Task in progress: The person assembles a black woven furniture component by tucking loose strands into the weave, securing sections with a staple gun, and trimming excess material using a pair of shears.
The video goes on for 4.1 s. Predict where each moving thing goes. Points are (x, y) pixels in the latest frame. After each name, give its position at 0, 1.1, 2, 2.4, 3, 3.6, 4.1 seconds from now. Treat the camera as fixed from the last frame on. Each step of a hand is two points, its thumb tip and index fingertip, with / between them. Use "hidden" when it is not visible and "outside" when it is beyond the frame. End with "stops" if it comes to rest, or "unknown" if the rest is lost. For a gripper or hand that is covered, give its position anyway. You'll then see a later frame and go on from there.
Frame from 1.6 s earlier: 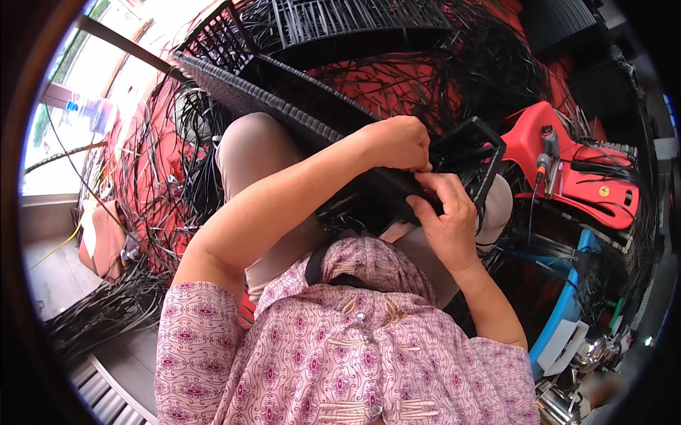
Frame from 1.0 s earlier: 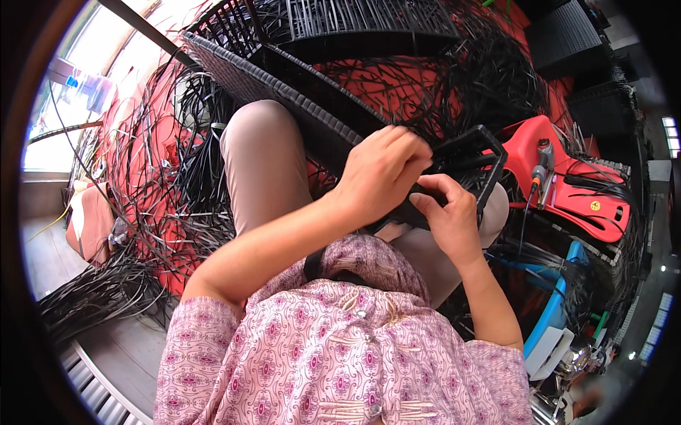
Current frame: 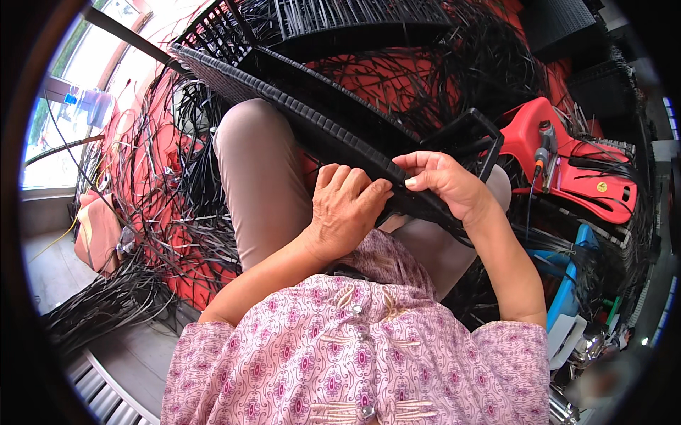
black woven furniture panel: (325, 130) (347, 131) (343, 133) (343, 126) stops
left hand: (386, 194)/(387, 184) (382, 178)/(384, 162) (387, 176)/(407, 136) (379, 170)/(400, 132) (384, 178)/(407, 140) (388, 183)/(426, 148) (391, 181)/(418, 158)
right hand: (407, 183)/(391, 162) (406, 179)/(387, 166) (401, 170)/(386, 160) (406, 173)/(391, 162) (408, 177)/(390, 163) (411, 176)/(389, 163) (406, 170)/(383, 157)

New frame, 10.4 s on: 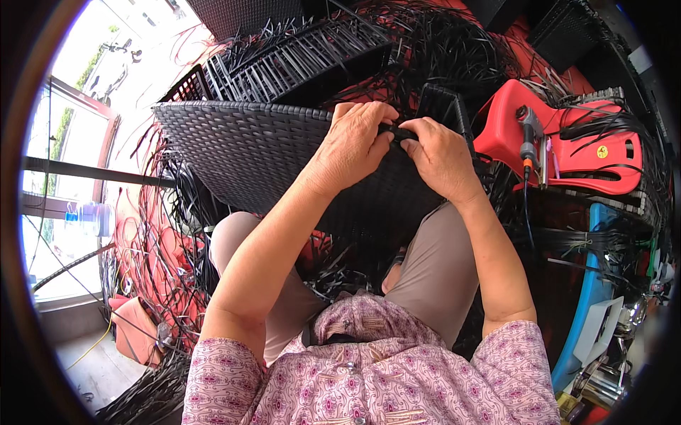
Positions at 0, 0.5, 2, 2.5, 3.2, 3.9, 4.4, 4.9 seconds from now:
black woven furniture panel: (296, 157) (291, 164) (347, 211) (360, 208) (335, 216) (332, 211) (327, 198) (327, 204)
flat metal weaving blade: hidden hidden hidden hidden hidden (633, 254) (458, 221) (428, 217)
left hand: (386, 136)/(392, 114) (385, 142)/(391, 121) (326, 191)/(348, 166) (324, 194)/(345, 171) (335, 203)/(355, 186) (359, 195)/(380, 176) (373, 179)/(395, 163) (383, 176)/(404, 160)
right hand: (405, 143)/(406, 129) (405, 148)/(407, 135) (596, 261)/(603, 256) (618, 343)/(623, 342) (600, 251)/(598, 252) (625, 256)/(625, 253) (470, 272)/(476, 245) (442, 247)/(445, 224)

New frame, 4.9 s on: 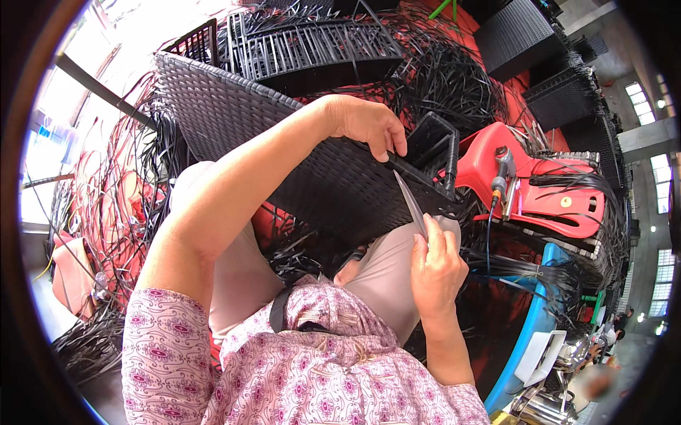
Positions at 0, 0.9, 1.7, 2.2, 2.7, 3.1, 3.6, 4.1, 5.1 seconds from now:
black woven furniture panel: (319, 175) (323, 177) (322, 180) (323, 176) (347, 186) (318, 186) (313, 193) (311, 196) (307, 200)
flat metal weaving blade: (413, 207) (415, 195) (423, 193) (494, 191) hidden hidden hidden hidden hidden
left hand: (380, 162)/(400, 155) (384, 164)/(401, 160) (395, 161)/(401, 160) (404, 164)/(396, 164) (375, 171)/(377, 167) (377, 174)/(381, 177) (374, 190)/(381, 189) (375, 193)/(382, 193) (379, 196)/(387, 196)
right hand: (419, 238)/(428, 216) (429, 206)/(438, 207) (444, 189)/(461, 198) (497, 205)/(493, 204) (558, 354)/(557, 359) (571, 320)/(580, 322) (386, 214)/(392, 194) (378, 216)/(382, 197) (383, 212)/(386, 195)

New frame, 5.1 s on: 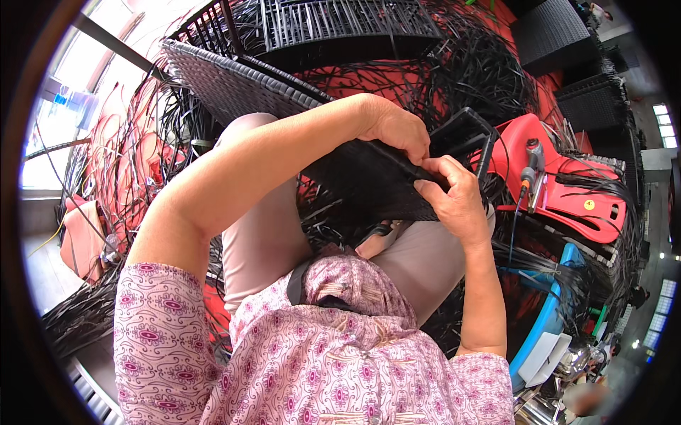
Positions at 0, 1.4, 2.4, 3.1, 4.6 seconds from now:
black woven furniture panel: (340, 165) (320, 126) (318, 132) (343, 173) (336, 163)
left hand: (416, 167)/(423, 169) (427, 120)/(427, 114) (418, 138)/(416, 132) (415, 171)/(419, 164) (412, 184)/(417, 176)
right hand: (420, 183)/(424, 167) (406, 208)/(405, 198) (388, 194)/(392, 191) (408, 162)/(407, 166) (398, 210)/(406, 187)

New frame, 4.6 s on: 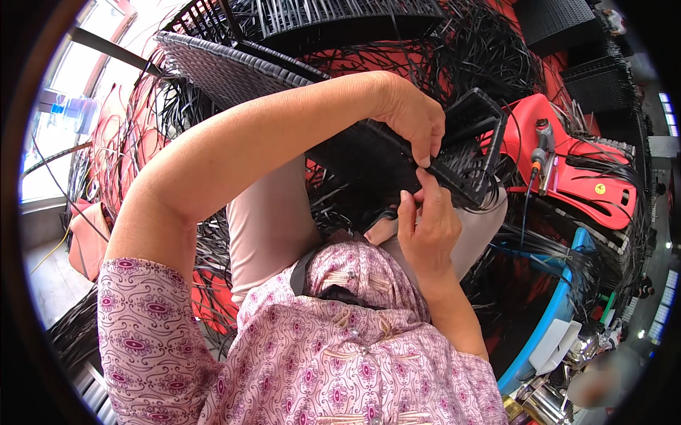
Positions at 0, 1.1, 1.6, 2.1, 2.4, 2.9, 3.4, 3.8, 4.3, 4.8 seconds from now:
black woven furniture panel: (340, 147) (344, 146) (344, 153) (345, 153) (347, 152) (348, 148) (314, 103) (327, 96) (348, 77) (354, 71)
left hand: (421, 166)/(426, 158) (427, 174)/(426, 174) (472, 162)/(430, 172) (482, 162)/(436, 179) (480, 153)/(427, 173) (482, 142)/(438, 171) (413, 151)/(421, 130) (418, 131)/(428, 114) (430, 110)/(438, 89) (430, 103)/(439, 82)
right hand: (407, 194)/(416, 169) (408, 195)/(414, 179) (424, 176)/(429, 172) (418, 174)/(422, 169) (419, 167)/(424, 163) (418, 159)/(430, 143) (426, 145)/(435, 135) (437, 127)/(444, 120) (460, 102)/(456, 100) (449, 111)/(452, 101)

